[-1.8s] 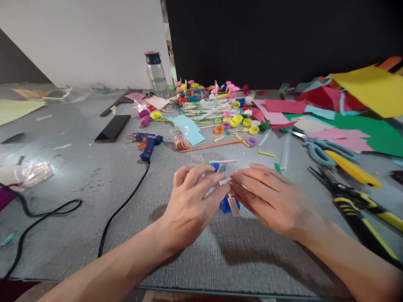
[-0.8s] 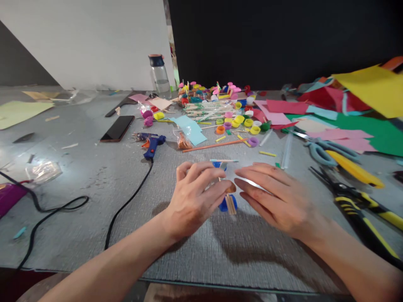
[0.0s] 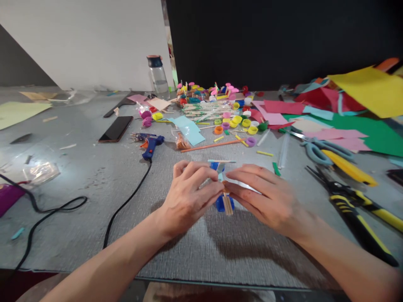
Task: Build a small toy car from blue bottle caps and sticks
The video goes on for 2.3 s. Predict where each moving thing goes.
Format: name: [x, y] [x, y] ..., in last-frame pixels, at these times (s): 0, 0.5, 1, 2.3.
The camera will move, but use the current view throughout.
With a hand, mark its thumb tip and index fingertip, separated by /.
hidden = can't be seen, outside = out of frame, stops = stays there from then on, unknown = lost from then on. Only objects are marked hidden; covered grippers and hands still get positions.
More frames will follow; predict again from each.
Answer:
left hand: [222, 189]/[225, 188] [221, 192]/[221, 185] [183, 159]/[182, 169] [195, 170]/[194, 172]
right hand: [235, 193]/[226, 191] [237, 194]/[229, 190] [257, 165]/[254, 168] [228, 208]/[226, 198]

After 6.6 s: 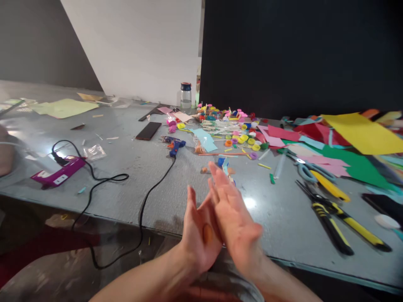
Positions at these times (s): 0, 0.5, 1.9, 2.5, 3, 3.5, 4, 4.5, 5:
orange clay piece: [207, 233] [210, 226] [239, 176] [254, 162] [240, 162] [236, 135] [229, 135] stops
left hand: [192, 185]/[225, 180] [191, 175]/[225, 170] [233, 173]/[233, 174] [223, 162]/[223, 162] [241, 167]/[240, 166] [237, 136]/[235, 137] [228, 134]/[227, 135] stops
right hand: [216, 218]/[215, 173] [212, 233]/[206, 223] [242, 176]/[240, 177] [256, 161]/[253, 160] [242, 163]/[237, 162] [235, 134]/[236, 137] [225, 133]/[228, 137] stops

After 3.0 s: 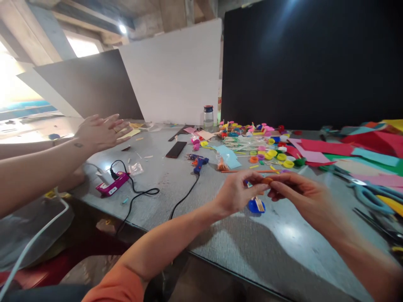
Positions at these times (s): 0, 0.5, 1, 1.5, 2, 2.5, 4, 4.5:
orange clay piece: [268, 181] [262, 152] [254, 151] stops
left hand: [270, 187]/[269, 186] [263, 153]/[261, 153] [253, 150]/[252, 151] stops
right hand: [271, 182]/[265, 181] [260, 151]/[262, 154] [249, 149]/[253, 153] stops

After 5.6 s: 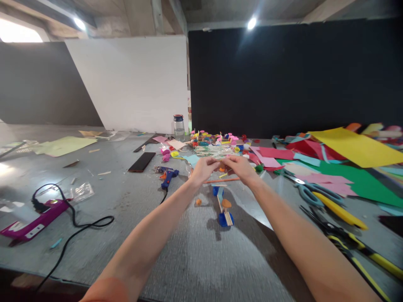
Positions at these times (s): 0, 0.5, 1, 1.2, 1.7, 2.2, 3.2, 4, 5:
toy car of blue bottle caps and sticks: [223, 207] [223, 207] [220, 201] [222, 188] stops
orange clay piece: [220, 161] [212, 150] [211, 146] [211, 145] [230, 162] [231, 166] [232, 167] [232, 167] [230, 181]
left hand: [222, 163]/[221, 165] [211, 151]/[212, 153] [209, 147]/[211, 148] [209, 146]/[210, 148] [228, 161]/[228, 165] [231, 167]/[230, 168] [232, 168]/[232, 170] [232, 170]/[231, 176] [224, 176]/[217, 180]
right hand: [218, 158]/[222, 166] [243, 201]/[242, 198] [227, 216]/[222, 209] [226, 201]/[223, 196] [238, 173]/[238, 180] [231, 165]/[233, 173] [229, 168]/[232, 174] [232, 167]/[233, 172] [230, 179]/[233, 180]

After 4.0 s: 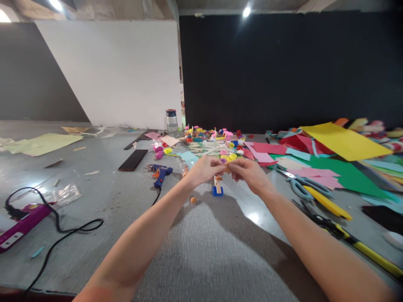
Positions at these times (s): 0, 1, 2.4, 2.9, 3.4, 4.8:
orange clay piece: [227, 164] [225, 179] [220, 190] stops
left hand: [227, 167]/[226, 174] [218, 174]/[212, 178] [221, 193]/[216, 199] [222, 190]/[216, 198] stops
right hand: [226, 165]/[228, 169] [224, 177]/[228, 178] [219, 182]/[224, 186] [219, 183]/[224, 187] [218, 184]/[223, 188] [219, 185]/[222, 191]

